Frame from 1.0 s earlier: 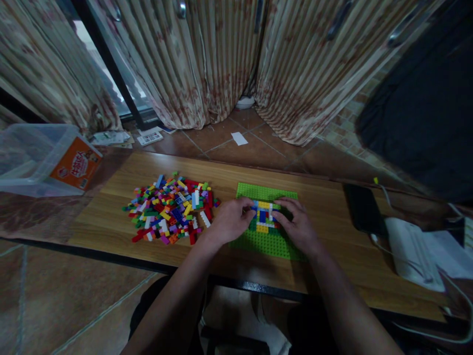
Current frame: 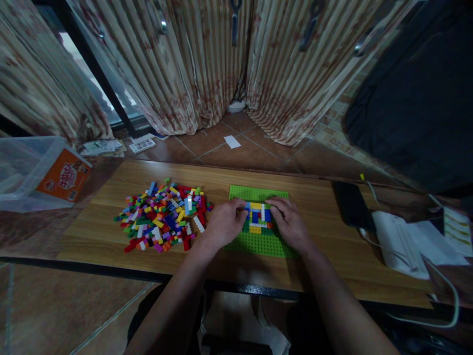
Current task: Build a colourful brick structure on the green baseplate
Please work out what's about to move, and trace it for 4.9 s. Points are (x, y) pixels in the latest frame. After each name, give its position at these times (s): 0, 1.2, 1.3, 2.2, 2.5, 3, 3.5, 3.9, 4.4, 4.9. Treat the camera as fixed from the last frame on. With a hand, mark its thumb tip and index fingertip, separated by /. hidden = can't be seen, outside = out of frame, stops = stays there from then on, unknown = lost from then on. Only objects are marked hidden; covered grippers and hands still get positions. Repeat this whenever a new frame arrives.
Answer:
left hand: (246, 212)/(249, 208) (267, 226)/(265, 210) (265, 222)/(263, 206) (264, 211)/(259, 203) (264, 211)/(259, 205) (259, 207)/(259, 199) (261, 215)/(262, 202) (265, 220)/(265, 206) (265, 220)/(265, 207) (248, 201)/(246, 185)
right hand: (272, 208)/(264, 204) (286, 199)/(276, 195) (288, 198)/(278, 196) (270, 217)/(269, 208) (268, 217)/(268, 208) (282, 207)/(277, 203) (276, 204)/(270, 203) (271, 204)/(266, 206) (270, 204)/(266, 206) (285, 194)/(279, 199)

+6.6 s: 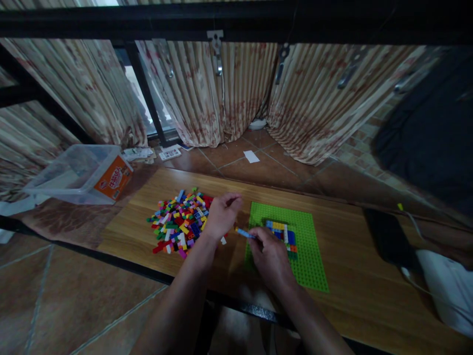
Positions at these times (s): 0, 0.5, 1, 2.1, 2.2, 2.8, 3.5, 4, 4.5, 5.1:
dark blue brick: hidden hidden hidden hidden hidden (219, 224) (301, 227) (290, 230) (279, 232) (274, 231)
left hand: (241, 200)/(244, 198) (223, 189)/(224, 187) (202, 184)/(203, 181) (143, 184)/(144, 181) (144, 184)/(144, 181) (166, 180)/(167, 178) (286, 233)/(290, 215) (290, 238)/(295, 226) (279, 237)/(282, 229) (280, 234)/(272, 227)
right hand: (253, 238)/(247, 236) (246, 241)/(244, 236) (234, 246)/(230, 245) (194, 231)/(195, 225) (193, 231)/(195, 225) (221, 229)/(216, 218) (306, 225)/(304, 216) (296, 229)/(290, 216) (324, 218)/(323, 217) (316, 218)/(315, 217)

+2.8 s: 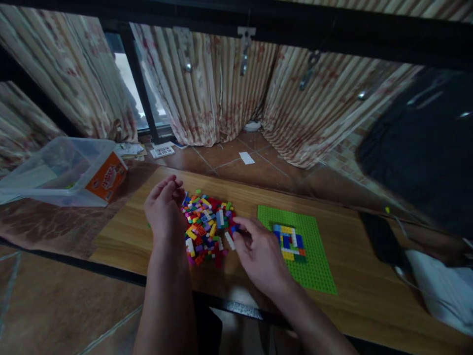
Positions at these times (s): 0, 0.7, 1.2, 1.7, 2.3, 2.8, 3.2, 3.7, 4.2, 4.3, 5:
dark blue brick: (234, 229) (324, 231) (319, 234) (300, 236) (294, 235) (295, 235) (299, 235) (300, 235) (298, 234) (299, 234) (293, 234)
left hand: (178, 182)/(177, 179) (300, 237)/(303, 219) (305, 242)/(308, 231) (290, 241)/(292, 233) (291, 237)/(281, 230) (287, 236)/(280, 224) (285, 236)/(285, 226) (285, 237)/(288, 231) (283, 235)/(286, 232) (283, 234)/(286, 233) (275, 231)/(281, 224)
right hand: (237, 234)/(230, 222) (321, 229)/(315, 220) (312, 233)/(302, 220) (337, 222)/(333, 221) (328, 222)/(324, 221) (327, 223)/(321, 221) (303, 232)/(299, 226) (303, 230)/(298, 226) (302, 231)/(299, 226) (303, 231)/(298, 226) (293, 235)/(290, 232)

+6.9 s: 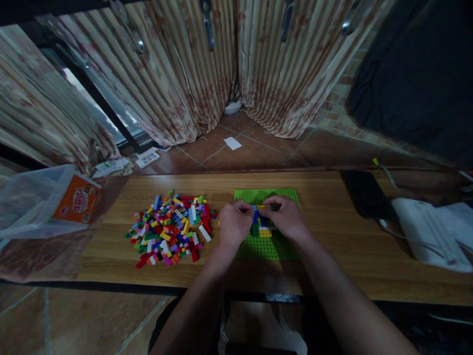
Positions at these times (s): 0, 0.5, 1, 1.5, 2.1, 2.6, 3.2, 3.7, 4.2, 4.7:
small orange brick: hidden hidden hidden hidden hidden hidden hidden hidden (222, 219) (264, 213)
left hand: (251, 210)/(255, 211) (250, 205)/(253, 210) (255, 209)/(253, 208) (235, 193)/(241, 192) (118, 194)/(127, 195) (92, 201)/(101, 201) (81, 206)/(91, 206) (88, 202)/(96, 204) (119, 191)/(123, 192) (246, 201)/(251, 199)
right hand: (260, 209)/(263, 206) (276, 194)/(275, 196) (276, 195)/(277, 197) (244, 219)/(243, 218) (195, 257)/(190, 250) (190, 250)/(185, 246) (176, 266)/(174, 258) (177, 263)/(175, 260) (232, 222)/(230, 217) (270, 214)/(267, 213)

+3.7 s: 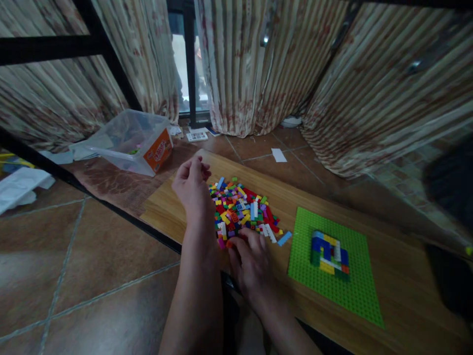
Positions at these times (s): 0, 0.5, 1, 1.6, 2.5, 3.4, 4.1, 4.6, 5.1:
small orange brick: hidden (313, 232) (341, 245) (340, 245) (334, 245) hidden (336, 245) stops
left hand: (200, 157)/(203, 161) (229, 159)/(230, 162) (323, 223)/(329, 223) (324, 236)/(332, 228) (327, 238)/(323, 223) (328, 239)/(323, 225) (316, 229)/(317, 222) (318, 227)/(322, 223) (289, 191)/(289, 186)
right hand: (234, 247)/(230, 243) (313, 238)/(309, 232) (341, 247)/(335, 244) (340, 248)/(332, 243) (342, 245)/(341, 233) (337, 243)/(337, 230) (362, 244)/(350, 236) (354, 242)/(343, 235) (317, 243)/(305, 240)

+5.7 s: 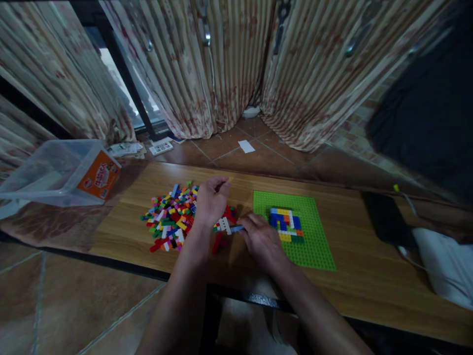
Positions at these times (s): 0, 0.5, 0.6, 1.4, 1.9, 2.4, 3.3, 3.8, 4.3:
long light blue brick: (236, 229) (247, 219) (249, 219) hidden hidden hidden (236, 229) stops
long white brick: (227, 226) (227, 226) (227, 226) (224, 228) (226, 225) (225, 223) (237, 218) (243, 219) (240, 214)
left hand: (229, 184)/(230, 180) (233, 186)/(233, 181) (234, 187)/(236, 183) (199, 180)/(197, 176) (199, 181)/(198, 179) (204, 182)/(204, 179) (244, 214)/(241, 223) (249, 215)/(246, 219) (250, 205)/(248, 207)
right hand: (241, 230)/(234, 227) (253, 224)/(244, 218) (254, 224)/(246, 218) (224, 236)/(224, 226) (227, 231)/(227, 227) (231, 227)/(226, 224) (240, 217)/(237, 212) (243, 223)/(241, 214) (376, 201)/(391, 198)

